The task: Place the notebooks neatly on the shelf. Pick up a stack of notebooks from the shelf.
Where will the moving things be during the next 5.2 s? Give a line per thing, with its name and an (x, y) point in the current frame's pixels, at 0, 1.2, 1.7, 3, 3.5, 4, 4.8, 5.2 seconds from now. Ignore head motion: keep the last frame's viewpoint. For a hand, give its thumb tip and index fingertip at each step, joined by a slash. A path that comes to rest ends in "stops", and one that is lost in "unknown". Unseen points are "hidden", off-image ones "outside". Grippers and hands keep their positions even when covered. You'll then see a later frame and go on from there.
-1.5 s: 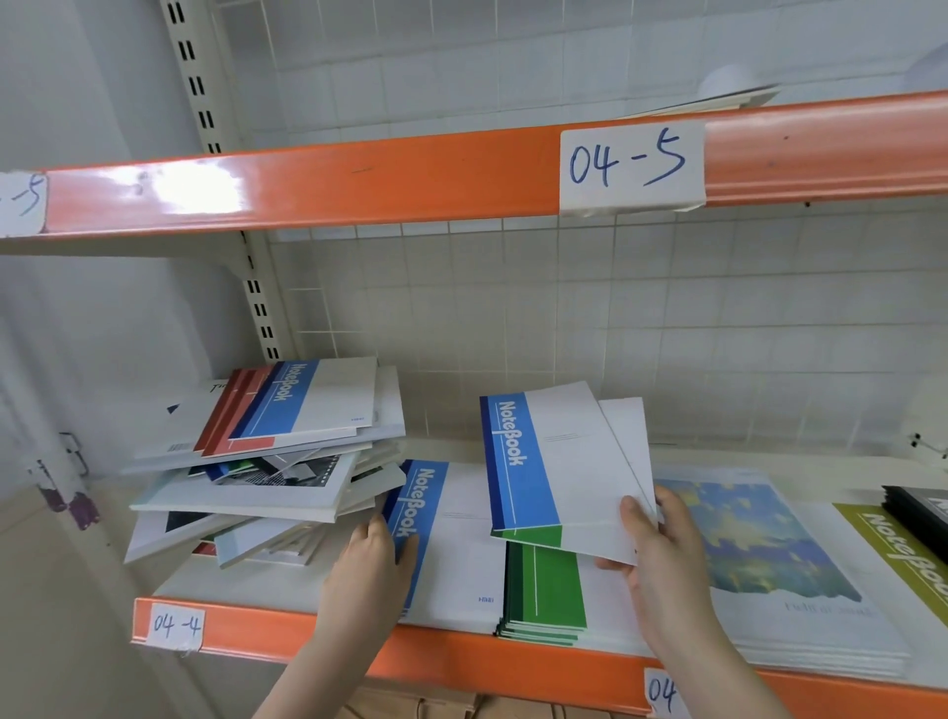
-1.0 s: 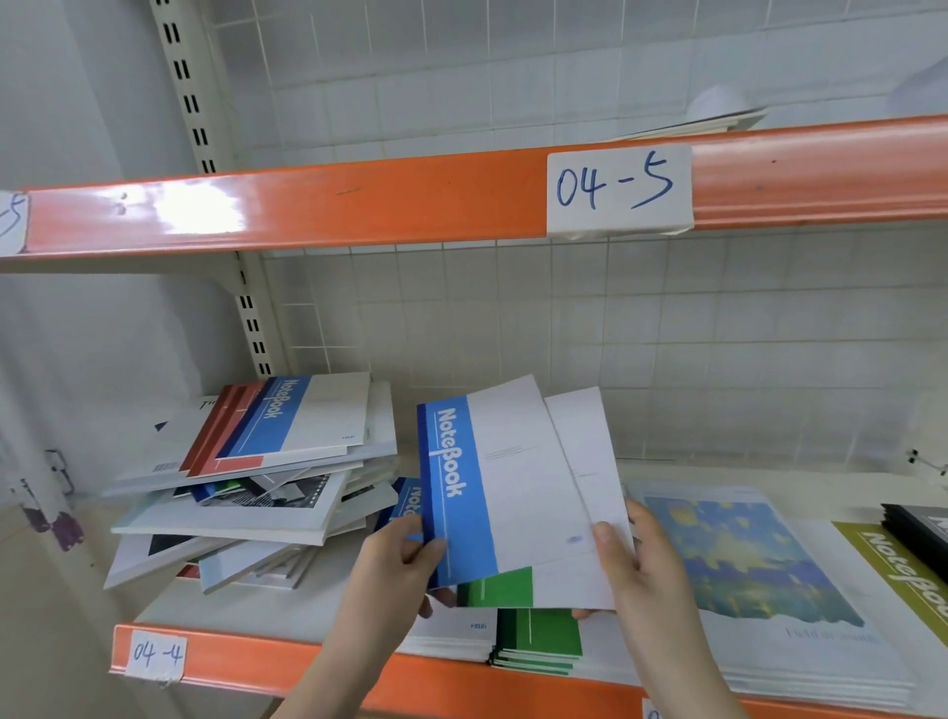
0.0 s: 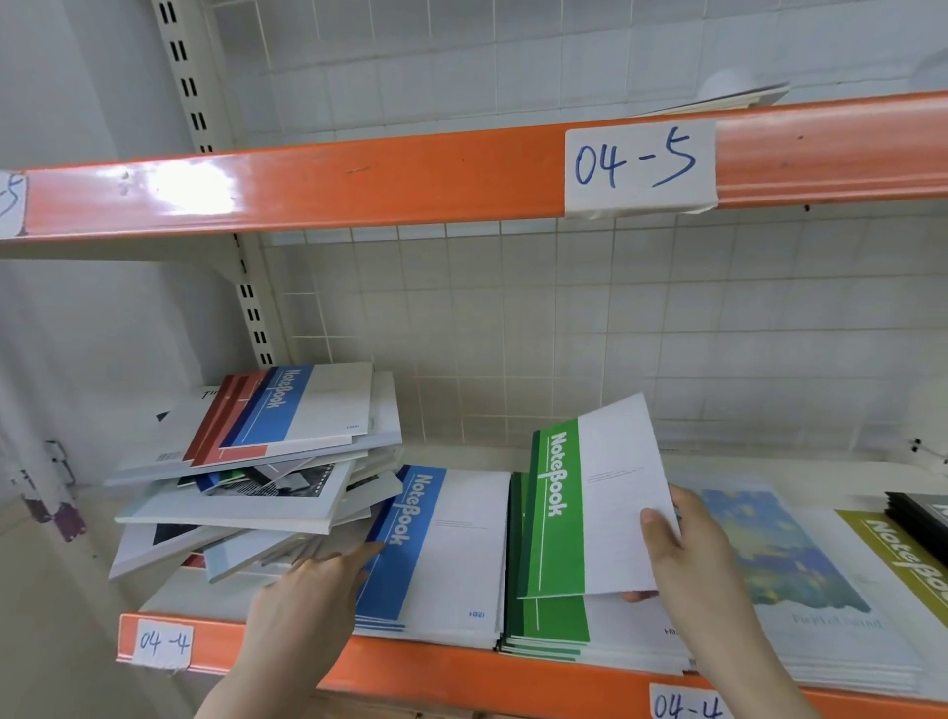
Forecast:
green and white notebook: (597, 504) (583, 547) stops
blue and white notebook: (302, 403) (302, 403) (302, 403) (350, 418) (367, 437) (365, 408) (451, 534) (438, 535)
bunch of red and white notebooks: (219, 418) (219, 418) (219, 418) (251, 436) (286, 447) (259, 426) (295, 437) (299, 443)
left hand: (369, 548)/(393, 512) (490, 469)/(491, 455) (478, 467)/(477, 474) (295, 474)/(304, 444) (320, 460)/(314, 452) (268, 468)/(273, 435) (246, 497)/(235, 462) (248, 505)/(241, 469)
right hand: (652, 508)/(640, 484) (488, 632)/(485, 551) (486, 637)/(484, 559) (396, 429)/(391, 416) (419, 449)/(415, 436) (435, 434)/(438, 440) (447, 553)/(441, 525) (380, 622)/(396, 541)

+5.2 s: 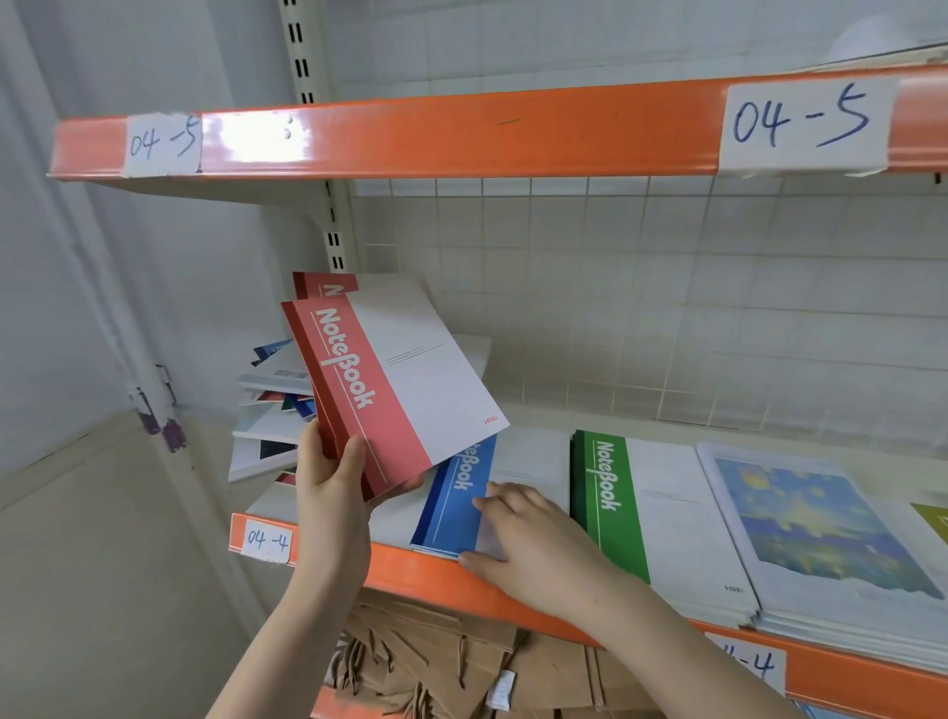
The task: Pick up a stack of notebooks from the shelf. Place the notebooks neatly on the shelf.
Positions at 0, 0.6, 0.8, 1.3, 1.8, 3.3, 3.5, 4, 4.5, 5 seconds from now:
bunch of red and white notebooks: (391, 383) (398, 384) (424, 380) (763, 467) outside outside outside outside outside outside
left hand: (351, 431)/(345, 400) (357, 434)/(355, 402) (382, 427)/(379, 397) (703, 465)/(718, 462) outside outside outside outside outside (610, 473)/(606, 454)
right hand: (458, 546)/(469, 480) (467, 540)/(480, 483) (505, 483)/(504, 454) (823, 481)/(827, 460) outside outside outside outside outside (680, 461)/(654, 462)

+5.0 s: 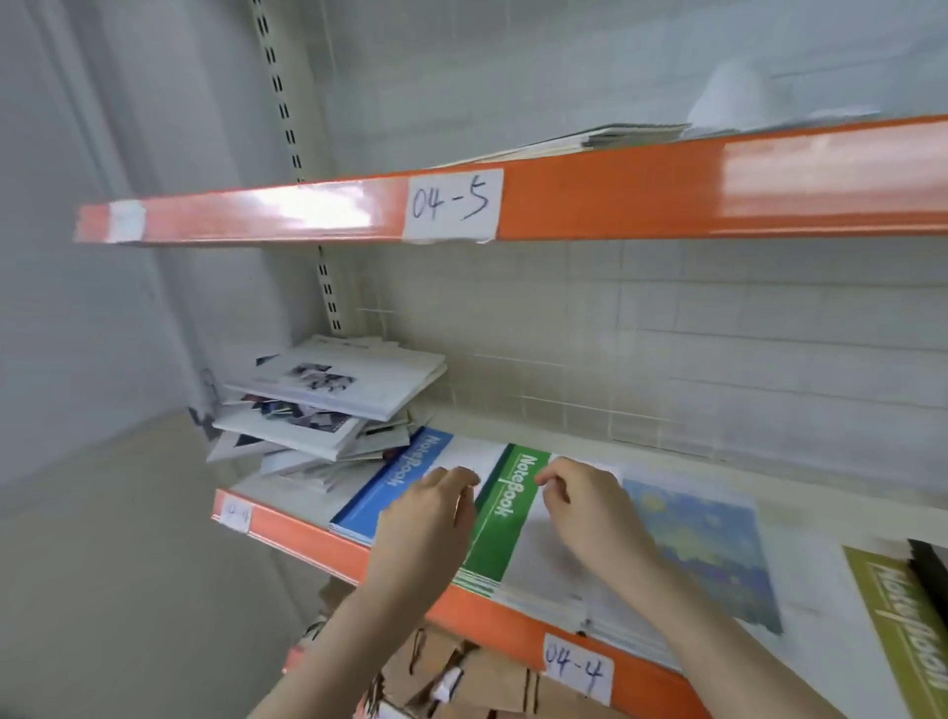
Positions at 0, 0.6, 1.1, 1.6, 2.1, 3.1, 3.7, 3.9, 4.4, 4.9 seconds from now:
white notebook with black-and-white photos: (341, 378) (349, 379) (363, 364) (370, 367) (370, 368) (380, 376) (636, 444) (851, 523) outside outside
gray and white notebook: hidden hidden (314, 373) (309, 391) (294, 391) (320, 404) (526, 470) (696, 519) outside outside
red and white notebook: hidden hidden hidden hidden hidden hidden (577, 282) (756, 319) outside outside
green and white notebook: hidden hidden (335, 400) (320, 398) (311, 403) (326, 416) (540, 520) (682, 563) outside outside
left hand: (466, 478)/(477, 462) (320, 418)/(316, 375) (299, 404)/(289, 381) (309, 401)/(301, 368) (265, 368)/(264, 369) (336, 387)/(334, 387) (570, 459)/(585, 427) (772, 520)/(765, 476) outside outside
right hand: (550, 475)/(533, 475) (388, 385)/(385, 401) (400, 382)/(384, 378) (391, 380)/(389, 382) (382, 390)/(385, 382) (390, 405)/(395, 401) (800, 535)/(786, 506) outside unknown

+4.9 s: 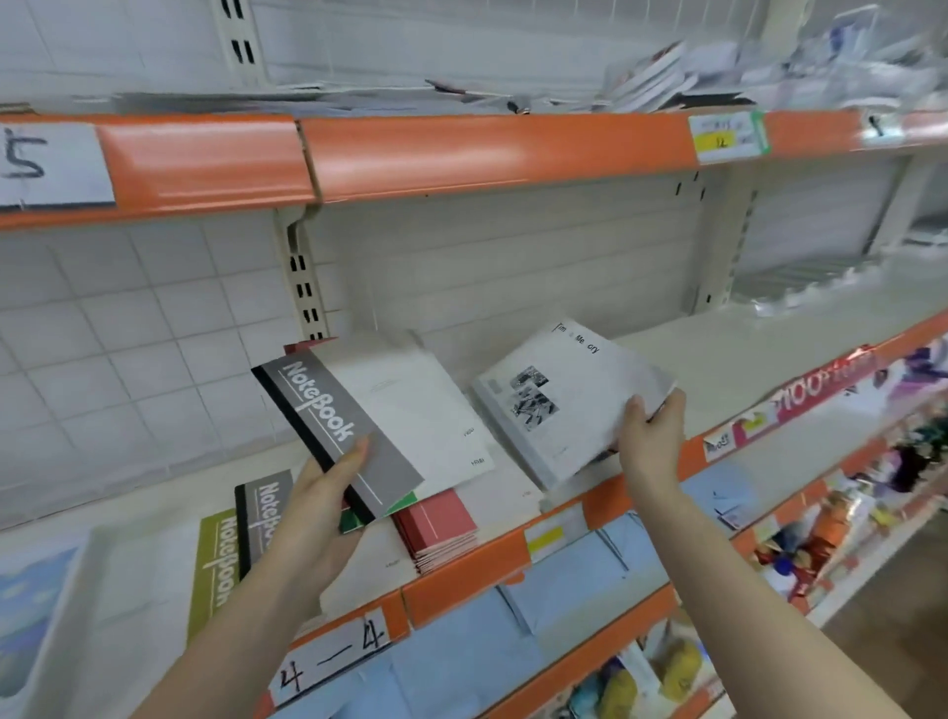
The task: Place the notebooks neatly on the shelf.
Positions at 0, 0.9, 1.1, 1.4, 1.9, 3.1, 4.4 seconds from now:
white notebook with black-and-white photos: (570, 400) (547, 426) stops
gray and white notebook: (370, 422) (367, 430) (354, 442) (352, 460) (230, 506) (362, 514) hidden
red and white notebook: (302, 347) (318, 347) (294, 360) (263, 371) (36, 415) (30, 534) (287, 473)
green and white notebook: (388, 507) (392, 508) (377, 526) (361, 559) (106, 685) (35, 662) (294, 594)
left hand: (373, 437)/(364, 421) (374, 440)/(365, 423) (358, 454)/(349, 437) (331, 477)/(322, 451) (117, 557)/(115, 509) outside (247, 522)/(246, 463)
right hand: (643, 398)/(646, 396) (527, 456)/(528, 429) (532, 461)/(533, 431) (531, 415)/(514, 410) (248, 509)/(259, 489) (250, 580)/(257, 536) (386, 487)/(394, 474)

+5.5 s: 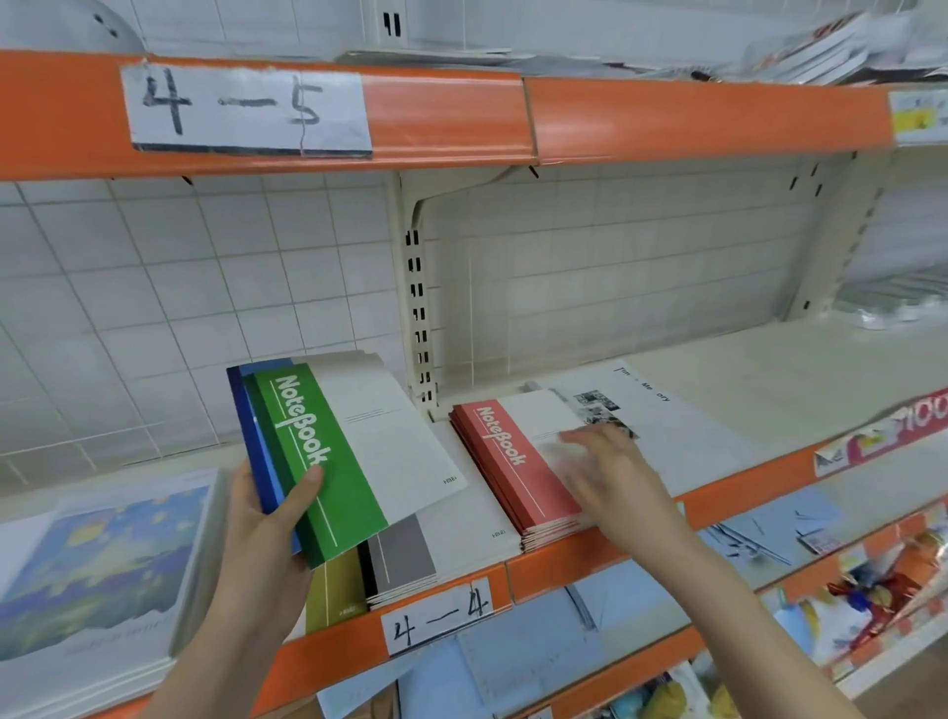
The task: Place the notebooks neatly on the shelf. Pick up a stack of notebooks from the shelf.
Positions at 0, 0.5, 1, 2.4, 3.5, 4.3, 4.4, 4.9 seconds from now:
green and white notebook: (355, 452) (343, 473) (257, 475) outside outside stops
blue and white notebook: (259, 433) (244, 445) (136, 481) outside outside outside outside outside
left hand: (317, 467)/(296, 431) (297, 484)/(283, 448) (88, 510)/(89, 475) outside outside outside outside outside
right hand: (561, 464)/(559, 430) (511, 504)/(505, 468) (361, 436)/(343, 418) outside outside outside outside outside

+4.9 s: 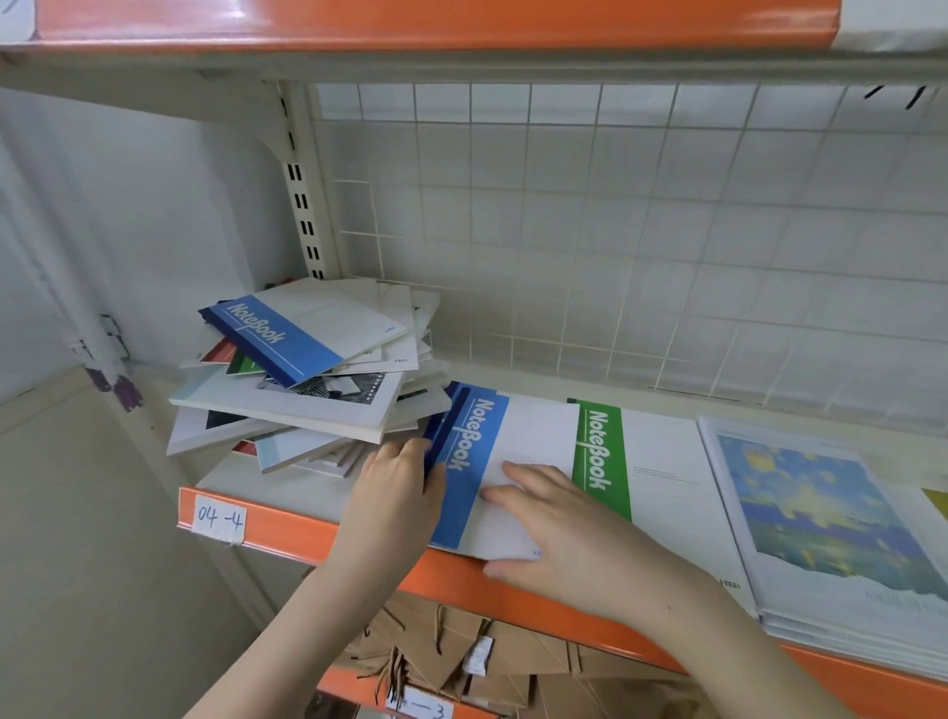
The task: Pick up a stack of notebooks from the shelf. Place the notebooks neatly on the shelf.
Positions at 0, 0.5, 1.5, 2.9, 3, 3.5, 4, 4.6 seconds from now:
blue and white notebook: (501, 467) (485, 473) (467, 486) stops
bunch of notebooks with blue top cover: (304, 331) (304, 331) (304, 331) (328, 324) (340, 324) (371, 328) (396, 321) (493, 395)
left hand: (434, 454)/(424, 432) (451, 458)/(434, 419) (533, 572)/(526, 488) (360, 398)/(338, 345) (375, 409)/(366, 360) (246, 325)/(257, 339) (326, 350)/(330, 358) (465, 416)/(459, 367)
right hand: (477, 563)/(470, 473) (477, 464)/(469, 433) (580, 389)/(590, 410) (418, 326)/(425, 352) (421, 328)/(427, 344) (433, 344)/(434, 343) (470, 342)/(467, 331) (576, 378)/(582, 376)

